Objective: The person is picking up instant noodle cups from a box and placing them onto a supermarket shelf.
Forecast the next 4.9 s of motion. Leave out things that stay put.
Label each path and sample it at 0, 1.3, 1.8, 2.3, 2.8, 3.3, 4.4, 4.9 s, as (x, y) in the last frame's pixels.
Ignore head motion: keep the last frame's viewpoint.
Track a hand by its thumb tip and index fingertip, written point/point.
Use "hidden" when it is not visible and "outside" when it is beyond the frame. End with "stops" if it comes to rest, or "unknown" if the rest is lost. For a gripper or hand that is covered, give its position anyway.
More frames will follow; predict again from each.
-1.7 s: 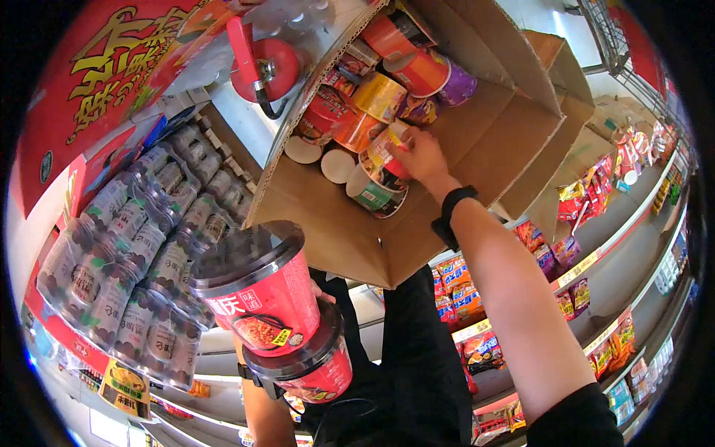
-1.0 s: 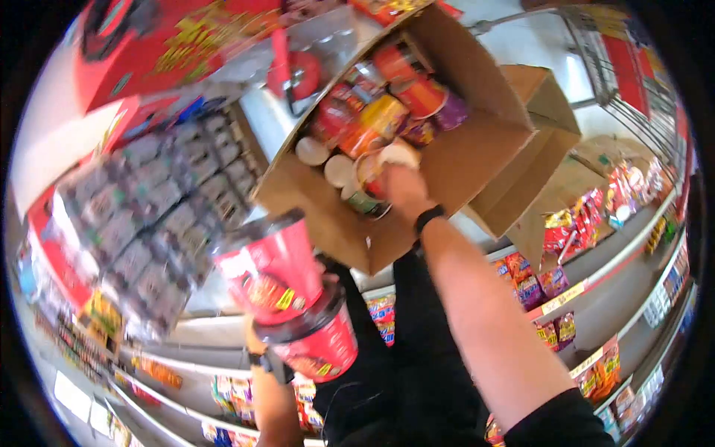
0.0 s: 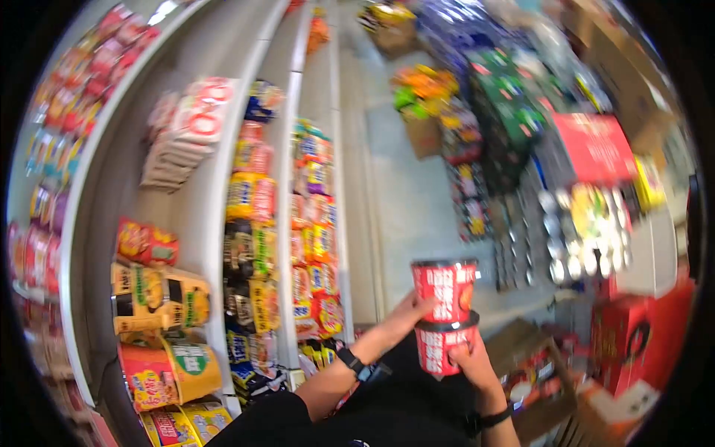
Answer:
pink-red noodle cup with black lid: (445, 289) hidden hidden hidden (78, 40) (80, 35) hidden hidden
pink-red noodle cup with black lid: (447, 344) (313, 43) (279, 32) (243, 28) outside outside hidden hidden
left hand: (430, 289)/(438, 279) (86, 25)/(90, 38) unknown
right hand: (445, 342)/(452, 312) (320, 32)/(320, 43) (283, 21)/(288, 31) (247, 14)/(245, 25) outside unknown

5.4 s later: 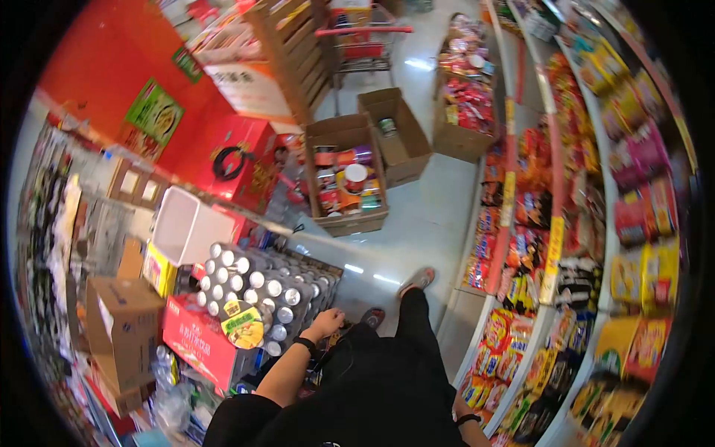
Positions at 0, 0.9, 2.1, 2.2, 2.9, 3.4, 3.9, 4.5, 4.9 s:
noodle bowl with green and yellow lid: (370, 202) (370, 202) (357, 201) (358, 203) (344, 195) (336, 187) (351, 185) (351, 198) (347, 199)
left hand: (343, 314)/(341, 319) (346, 282)/(351, 289) (343, 197)/(335, 198) (343, 196)/(335, 197) (327, 184)/(321, 184) (313, 176)/(311, 180) (315, 166)/(310, 171) (324, 181)/(329, 185) (326, 185)/(325, 192)
right hand: (444, 390)/(445, 392) (421, 169)/(423, 177) (355, 196)/(347, 191) (355, 198)/(344, 190) (329, 174)/(338, 176) (332, 161)/(321, 173) (337, 161)/(334, 181) (335, 175)/(337, 186) (339, 170)/(342, 177)

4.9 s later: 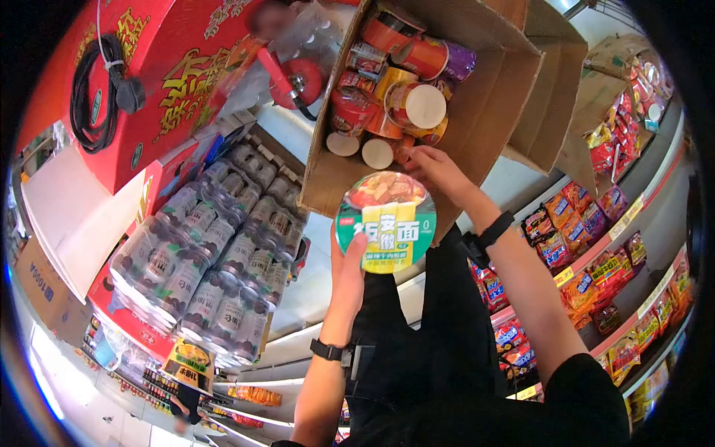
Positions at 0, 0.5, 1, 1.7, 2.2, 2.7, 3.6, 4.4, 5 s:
noodle bowl with green and yellow lid: (385, 222) (322, 237) (291, 230) (284, 232) (323, 229) (355, 210) (364, 246) (338, 252) (336, 253)
red braised beef noodle cup: (351, 110) (347, 106) (356, 106) (410, 187) (438, 198) (448, 220) (395, 147) (405, 154) (405, 154)
left hand: (361, 234)/(349, 214) (290, 249)/(301, 235) (261, 244)/(277, 229) (254, 251)/(270, 229) (284, 248)/(301, 222) (316, 230)/(327, 208) (321, 256)/(340, 240) (301, 265)/(317, 247) (301, 267)/(317, 248)
right hand: (412, 150)/(406, 153) (358, 92)/(360, 110) (359, 99)/(354, 110) (411, 146)/(395, 144) (406, 175)/(408, 187) (431, 192)/(418, 201) (396, 151)/(414, 123) (404, 105)/(429, 78) (415, 102)/(434, 87)

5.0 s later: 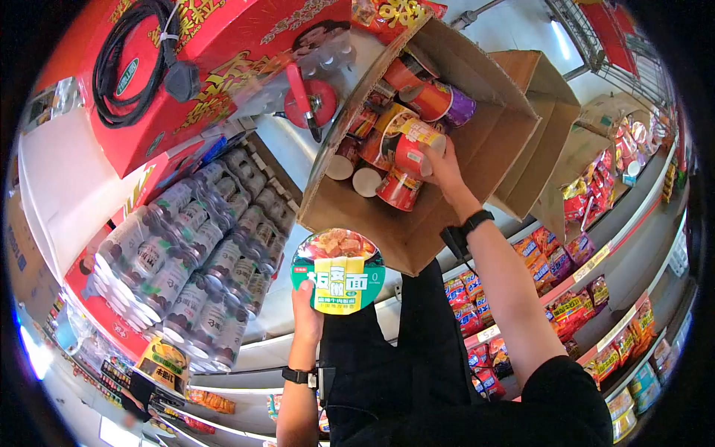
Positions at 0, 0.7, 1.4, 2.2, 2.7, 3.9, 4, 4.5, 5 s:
noodle bowl with green and yellow lid: (337, 272) (338, 252) (364, 270) (344, 276) (337, 269) (371, 114) stops
red noodle bowl with dark rim and yellow label: (416, 148) (414, 175) (393, 188) (344, 170) stops
red braised beef noodle cup: (400, 188) (400, 188) (400, 188) (400, 188) (400, 188) (400, 188) (400, 188) (400, 188) (384, 186)
red braised beef noodle cup: (362, 123) (362, 123) (362, 123) (362, 123) (354, 109) (456, 138) (445, 144) (370, 197) (316, 232)
left hand: (304, 281)/(316, 265) (314, 271)/(323, 253) (336, 278)/(336, 262) (317, 261)/(325, 251) (306, 241)/(310, 238) (361, 124)/(369, 138) (387, 126)/(385, 138) (367, 201)/(348, 179) (315, 255)/(308, 230)
right hand: (422, 144)/(438, 132) (451, 180)/(414, 188) (406, 193)/(423, 156) (365, 157)/(374, 163) (358, 120)/(365, 102) (455, 145)/(474, 133) (444, 159)/(462, 140) (414, 173)/(423, 143) (387, 202)/(395, 168)

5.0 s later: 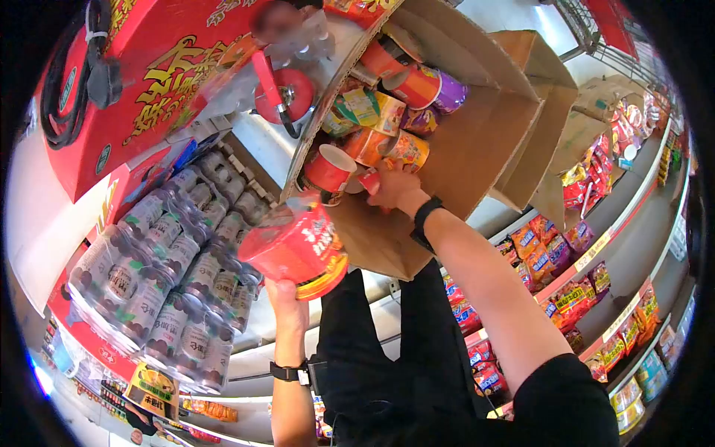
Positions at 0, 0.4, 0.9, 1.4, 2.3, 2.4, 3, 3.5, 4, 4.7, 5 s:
red braised beef noodle cup: (374, 184) (358, 254) (383, 278) (347, 313) (315, 336) (312, 328) (315, 336) (374, 399) outside outside outside
red braised beef noodle cup: (295, 248) (300, 252) (290, 270) (272, 270) (251, 286) (248, 278) (254, 297) (293, 366) outside outside outside
orange noodle cup: (366, 145) (366, 145) (366, 145) (366, 145) (366, 145) (366, 145) (366, 143) (389, 172) outside outside outside
left hand: (291, 281)/(286, 245) (337, 299)/(288, 255) (340, 309)/(310, 281) (249, 319)/(264, 269) (271, 335)/(265, 320) (274, 323)/(270, 307) (277, 331)/(262, 314) (305, 411)/(313, 377) outside outside outside
right hand: (379, 204)/(385, 165) (357, 224)/(345, 200) (378, 242)/(350, 247) (398, 259)/(369, 281) (323, 147)/(346, 152) (327, 147)/(343, 158) (351, 138)/(385, 144) (387, 176)/(398, 171) outside outside outside

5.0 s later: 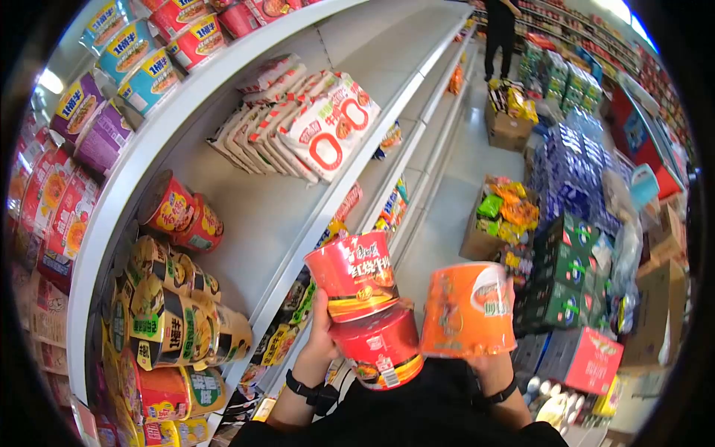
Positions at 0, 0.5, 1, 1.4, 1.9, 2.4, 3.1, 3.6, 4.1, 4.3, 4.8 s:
red braised beef noodle cup: (378, 346) (426, 233) (399, 272) (408, 362) (371, 415) outside (126, 193) (96, 22) (124, 43) (131, 46) (131, 47)
red braised beef noodle cup: (353, 275) (376, 184) (326, 254) (332, 345) (307, 381) (292, 419) hidden hidden hidden hidden hidden
orange noodle cup: (468, 310) (485, 194) (417, 196) (405, 284) (391, 317) (399, 380) outside outside (219, 8) stops
left hand: (315, 288)/(362, 279) (346, 194)/(379, 188) (307, 280)/(326, 260) (320, 376)/(339, 344) (286, 408)/(316, 375) outside/(295, 415) unknown
right hand: (510, 280)/(462, 270) (502, 158)/(466, 166) (441, 148)/(409, 162) (432, 269)/(380, 232) (423, 296)/(399, 274) (433, 411)/(389, 362) outside unknown

